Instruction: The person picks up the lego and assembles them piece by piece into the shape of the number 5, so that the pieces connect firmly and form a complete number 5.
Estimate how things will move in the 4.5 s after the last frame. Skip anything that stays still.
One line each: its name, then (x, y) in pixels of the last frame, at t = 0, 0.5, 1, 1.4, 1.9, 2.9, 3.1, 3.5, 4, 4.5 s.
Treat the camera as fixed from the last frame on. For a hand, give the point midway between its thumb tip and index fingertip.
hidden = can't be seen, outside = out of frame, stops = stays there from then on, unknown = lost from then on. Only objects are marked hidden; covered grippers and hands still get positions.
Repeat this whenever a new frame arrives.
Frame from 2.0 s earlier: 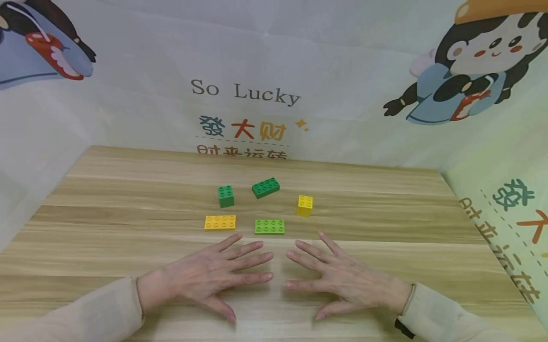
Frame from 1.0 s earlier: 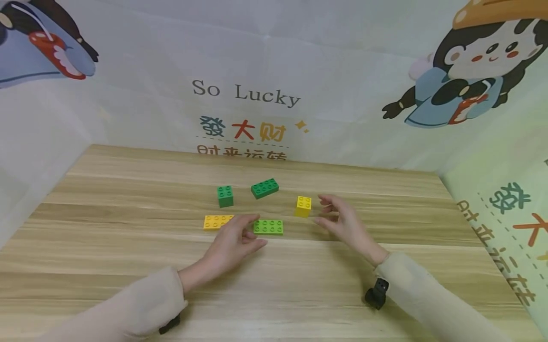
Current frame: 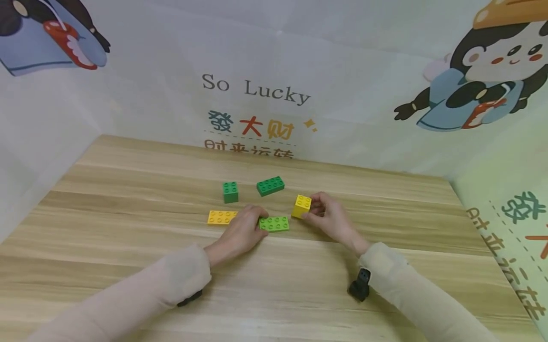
yellow square brick: (301, 206) (288, 214) (285, 214) stops
right hand: (296, 206) (283, 212) (281, 211) (280, 213) stops

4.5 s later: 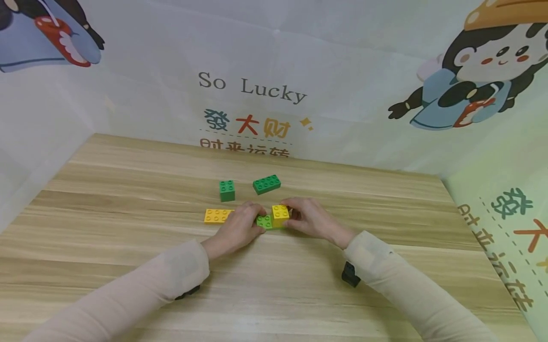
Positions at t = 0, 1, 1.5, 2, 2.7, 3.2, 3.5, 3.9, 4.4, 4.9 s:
dark green long brick: (266, 184) (266, 184) (266, 184) (266, 184) (270, 182) (270, 183) (270, 183) (270, 181) (267, 199) (269, 205)
left hand: (260, 218) (260, 219) (260, 219) (262, 201) (268, 176) (264, 179) (264, 180) (265, 179) (265, 195) (269, 202)

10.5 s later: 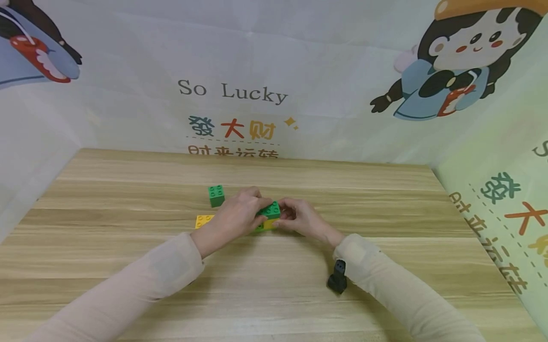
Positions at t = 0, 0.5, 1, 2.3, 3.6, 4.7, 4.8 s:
green square brick: (217, 196) (217, 196) (217, 196) (217, 196) (216, 195) (245, 197) (248, 197)
left hand: (264, 208) (264, 208) (262, 204) (209, 215) (214, 192) (240, 193) (243, 194)

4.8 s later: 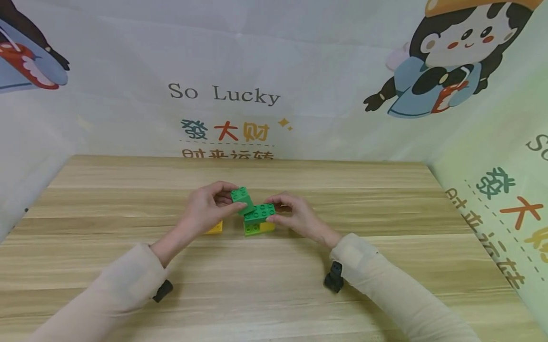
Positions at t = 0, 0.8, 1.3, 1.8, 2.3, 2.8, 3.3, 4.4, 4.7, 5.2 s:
green square brick: (242, 199) (251, 201) (251, 205) stops
left hand: (238, 196) (248, 199) (248, 203) stops

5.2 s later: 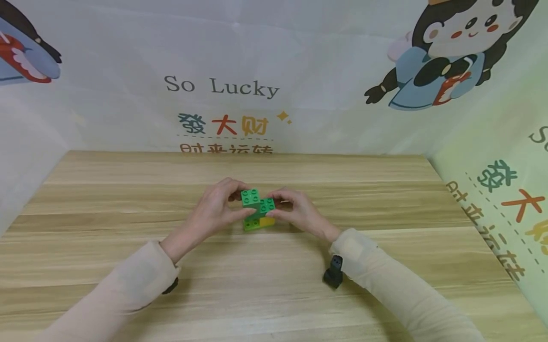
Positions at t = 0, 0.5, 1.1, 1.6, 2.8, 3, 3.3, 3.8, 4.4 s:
left hand: (248, 200) (248, 200) (247, 200) (226, 204) (201, 219) (202, 219) (202, 219) (201, 219) (201, 213)

